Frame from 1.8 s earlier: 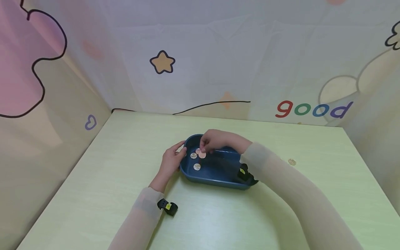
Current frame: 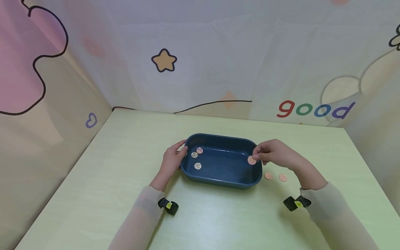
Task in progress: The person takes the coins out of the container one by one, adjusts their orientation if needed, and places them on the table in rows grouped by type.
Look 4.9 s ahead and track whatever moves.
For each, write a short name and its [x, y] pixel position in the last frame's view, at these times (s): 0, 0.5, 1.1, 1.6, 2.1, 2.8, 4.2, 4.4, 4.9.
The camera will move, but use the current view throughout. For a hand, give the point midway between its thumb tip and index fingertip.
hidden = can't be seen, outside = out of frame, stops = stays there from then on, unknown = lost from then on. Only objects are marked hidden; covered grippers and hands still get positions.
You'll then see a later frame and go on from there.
copper coin: [252, 160] [274, 162] [291, 171] [296, 176] [298, 178] [298, 178] [297, 180] [297, 180] hidden
right hand: [252, 156] [272, 157] [289, 165] [295, 169] [296, 172] [295, 173] [284, 157] [276, 151] [249, 140]

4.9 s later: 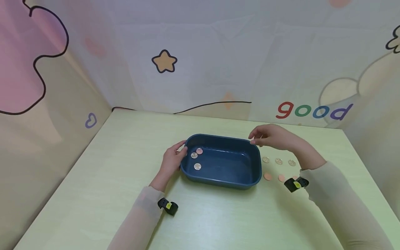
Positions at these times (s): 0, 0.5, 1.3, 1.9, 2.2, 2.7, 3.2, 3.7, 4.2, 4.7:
copper coin: [199, 151] [199, 151] [199, 151] [200, 154] [200, 155] [202, 158] [202, 153] [205, 149] [214, 145] [234, 145]
right hand: [249, 141] [224, 141] [205, 148] [201, 151] [201, 153] [204, 154] [205, 149] [207, 145] [217, 141] [234, 142]

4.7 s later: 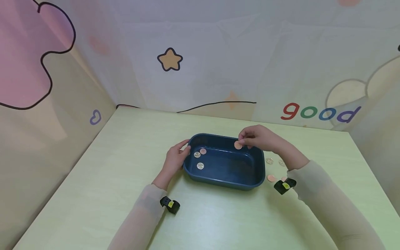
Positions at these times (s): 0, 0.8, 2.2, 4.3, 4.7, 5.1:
copper coin: [238, 145] [264, 151] [306, 172] hidden [316, 184] [316, 184]
right hand: [238, 142] [263, 148] [303, 166] unknown

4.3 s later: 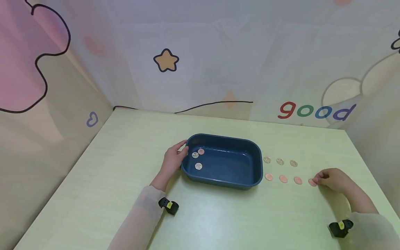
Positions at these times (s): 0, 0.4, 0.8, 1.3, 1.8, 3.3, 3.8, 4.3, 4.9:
silver coin: [198, 166] [198, 166] [198, 166] [198, 166] [198, 166] [199, 166] [201, 165] [206, 150] [222, 149]

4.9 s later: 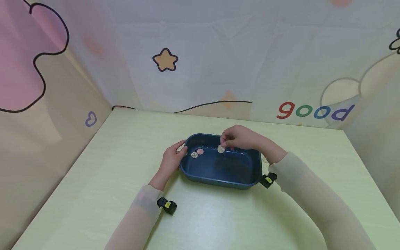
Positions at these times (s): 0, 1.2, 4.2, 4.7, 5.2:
silver coin: [221, 149] [268, 151] hidden hidden [306, 165]
right hand: [224, 145] [267, 148] unknown

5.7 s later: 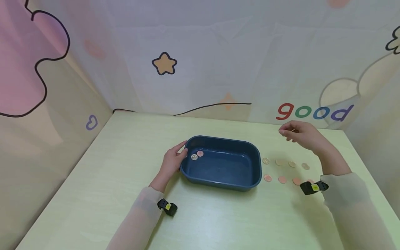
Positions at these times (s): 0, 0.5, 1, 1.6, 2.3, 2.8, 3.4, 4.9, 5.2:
pale gold coin: [194, 157] [194, 157] [194, 157] [194, 157] [194, 157] [195, 158] [196, 160] [224, 148] [235, 150]
right hand: [276, 131] [244, 134] [219, 140] [203, 148] [198, 154] [198, 156] [200, 154] [226, 145] [235, 146]

